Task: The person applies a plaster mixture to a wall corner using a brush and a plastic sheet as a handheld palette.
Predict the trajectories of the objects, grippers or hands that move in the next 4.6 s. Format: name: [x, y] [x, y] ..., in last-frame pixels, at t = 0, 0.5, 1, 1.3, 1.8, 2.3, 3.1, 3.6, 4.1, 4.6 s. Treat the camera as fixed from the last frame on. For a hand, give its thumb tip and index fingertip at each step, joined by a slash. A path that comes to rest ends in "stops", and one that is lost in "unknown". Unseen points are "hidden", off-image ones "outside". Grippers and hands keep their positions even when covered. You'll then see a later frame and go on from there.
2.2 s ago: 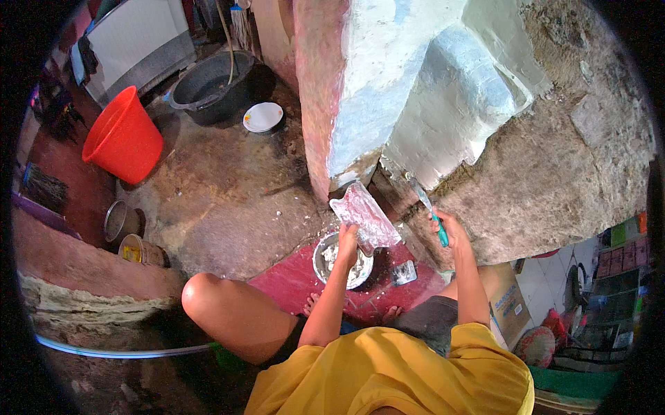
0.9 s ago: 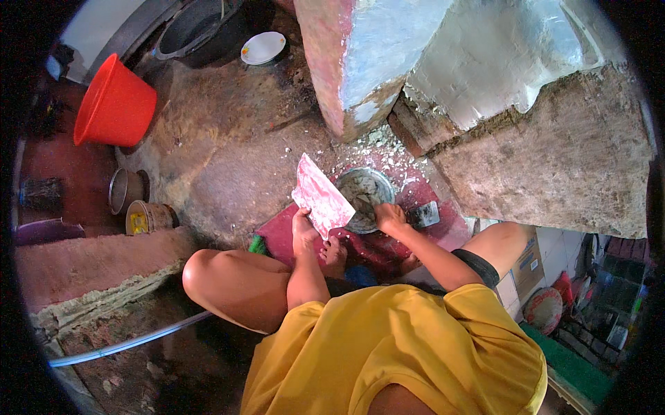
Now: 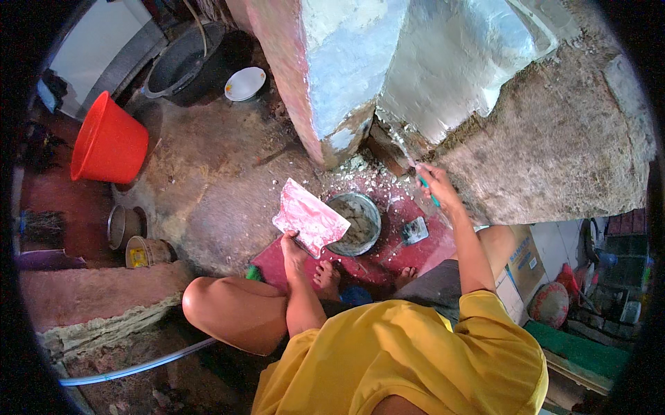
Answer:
pink plaster-smeared plastic sheet: [310, 217] [314, 217] [375, 175] [378, 163] [382, 162] [382, 157] [384, 156] [376, 155] [382, 158] [382, 156]
teal-handled putty knife: [419, 174] [421, 161] [421, 161] [420, 161] [422, 165] [424, 165] [438, 184] [407, 164] [431, 175] [443, 192]
left hand: [294, 233]/[299, 225] [293, 235]/[297, 232] [361, 186]/[359, 175] [369, 172]/[365, 159] [371, 172]/[370, 161] [370, 163]/[367, 157] stops
right hand: [419, 169]/[413, 168] [422, 152]/[412, 154] [423, 152]/[416, 157] [424, 154]/[419, 159] [422, 155]/[420, 161] [424, 155]/[422, 161] [441, 176]/[439, 182] [411, 153]/[409, 159] [435, 167]/[432, 175] [447, 191]/[446, 195]

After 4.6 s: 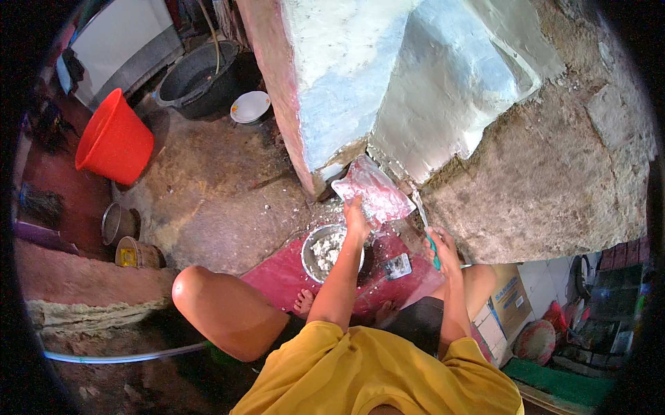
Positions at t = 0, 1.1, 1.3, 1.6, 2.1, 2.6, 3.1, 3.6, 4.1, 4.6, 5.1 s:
pink plaster-smeared plastic sheet: [372, 192] [333, 242] [327, 245] [305, 236] [321, 233] [335, 243] [345, 217] [344, 215] [347, 230] [349, 230] [348, 238]
teal-handled putty knife: [427, 230] [384, 248] [380, 256] [384, 271] [391, 277] [376, 246] [382, 240] [394, 244] [385, 243] [373, 247] [366, 244]
left hand: [360, 195]/[357, 192] [308, 244]/[312, 233] [302, 249]/[306, 236] [278, 243]/[279, 231] [304, 245]/[303, 235] [320, 250]/[324, 242] [333, 222]/[334, 215] [332, 225]/[333, 218] [333, 230]/[335, 223] [341, 229]/[344, 223] [330, 226]/[337, 226]
right hand: [431, 230]/[430, 234] [396, 261]/[385, 250] [392, 268]/[382, 257] [400, 280]/[391, 269] [399, 279]/[393, 263] [385, 254]/[381, 238] [383, 251]/[382, 232] [401, 253]/[400, 236] [400, 251]/[394, 236] [384, 258]/[378, 243] [372, 255]/[368, 239]

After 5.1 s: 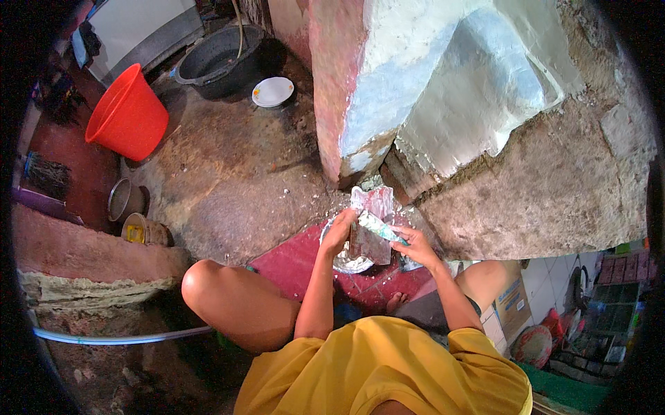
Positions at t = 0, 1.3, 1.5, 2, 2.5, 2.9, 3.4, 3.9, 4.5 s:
teal-handled putty knife: [388, 232] [409, 181] [406, 180] [409, 179] [412, 177] [410, 181] [412, 182] [416, 186] [418, 194]
left hand: [355, 212]/[361, 213] [336, 223]/[343, 222] [339, 221]/[345, 222] [342, 219]/[348, 220] [341, 220]/[348, 220] [344, 221]/[349, 222] [340, 220]/[345, 221] stops
right hand: [393, 244]/[390, 227] [408, 174]/[408, 177] [409, 174]/[405, 176] [412, 175]/[409, 175] [415, 173]/[411, 175] [414, 176]/[411, 176] [416, 179]/[413, 179] [420, 182]/[416, 182] [421, 190]/[417, 191]

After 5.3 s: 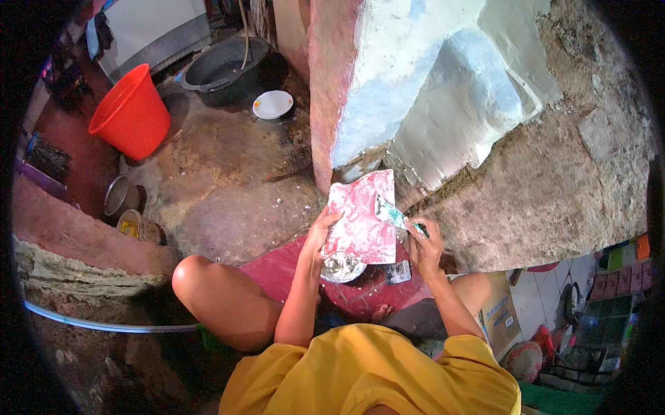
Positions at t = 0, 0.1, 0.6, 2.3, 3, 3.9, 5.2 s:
pink plaster-smeared plastic sheet: [359, 218] [355, 215] [345, 208] [314, 216] [312, 215] [311, 218] [345, 232]
teal-handled putty knife: [404, 221] [406, 228] [413, 251] [398, 184] [401, 183] [408, 192] [409, 260]
left hand: [340, 214]/[343, 202] [335, 213]/[337, 199] [322, 209]/[319, 190] [290, 213]/[289, 196] [288, 213]/[286, 195] [289, 214]/[287, 197] [321, 220]/[320, 205]
right hand: [415, 237]/[408, 223] [415, 240]/[409, 227] [417, 261]/[416, 252] [398, 191]/[402, 182] [398, 188]/[403, 182] [409, 200]/[412, 193] [415, 261]/[408, 255]

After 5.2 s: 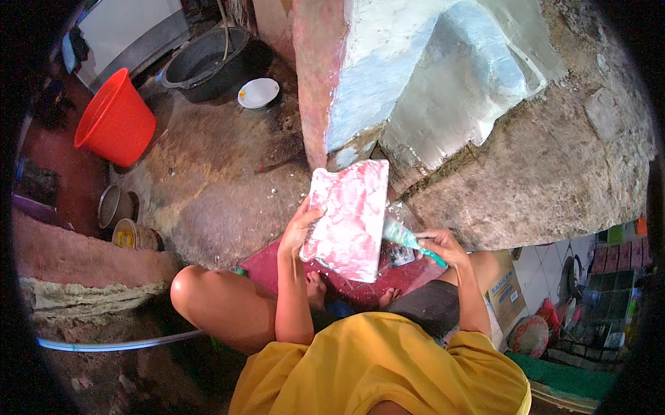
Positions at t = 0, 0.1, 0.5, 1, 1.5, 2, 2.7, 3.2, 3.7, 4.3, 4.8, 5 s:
pink plaster-smeared plastic sheet: [346, 219] [339, 217] [315, 208] [320, 211] [321, 211] [323, 212] [343, 222] [325, 215] stops
teal-handled putty knife: [414, 244] [417, 248] [399, 186] [397, 165] [406, 164] [427, 188] [394, 229] [407, 198] [414, 172] [425, 191] [424, 177] [428, 183]
left hand: [320, 209]/[318, 193] [314, 210]/[313, 191] [290, 208]/[288, 190] [296, 207]/[294, 190] [297, 209]/[293, 191] [300, 208]/[297, 190] [316, 211]/[315, 193] [302, 210]/[301, 191] [306, 210]/[305, 190] stops
right hand: [421, 244]/[413, 238] [425, 248]/[418, 241] [402, 197]/[402, 179] [399, 173]/[401, 158] [405, 173]/[408, 163] [430, 203]/[431, 190] [405, 232]/[397, 227] [415, 215]/[415, 203] [417, 187]/[420, 174] [428, 204]/[430, 192] [427, 192]/[428, 180] [431, 198]/[432, 186]

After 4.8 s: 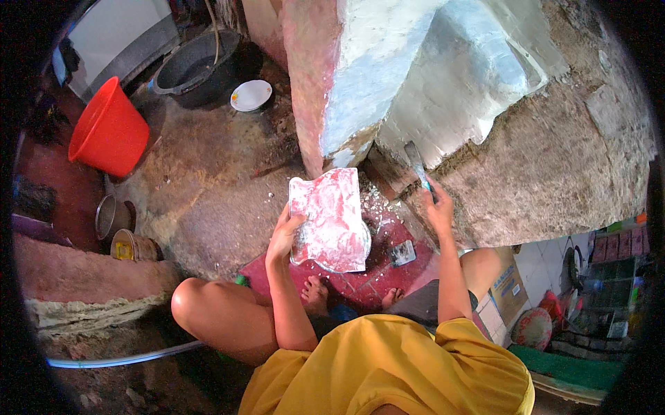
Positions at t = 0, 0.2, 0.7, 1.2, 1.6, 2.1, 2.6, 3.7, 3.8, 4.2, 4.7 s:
teal-handled putty knife: [422, 175] [427, 181] [424, 181] [423, 178] [411, 215] [407, 243] [407, 208] [426, 189] [415, 186] [420, 168] [411, 169]
right hand: [426, 191]/[426, 179] [430, 197]/[431, 185] [430, 197]/[431, 186] [429, 197]/[431, 186] [420, 225]/[416, 217] [417, 245]/[410, 238] [413, 225]/[413, 213] [429, 208]/[430, 194] [421, 202]/[421, 187] [427, 187]/[427, 173] [421, 181]/[415, 166]

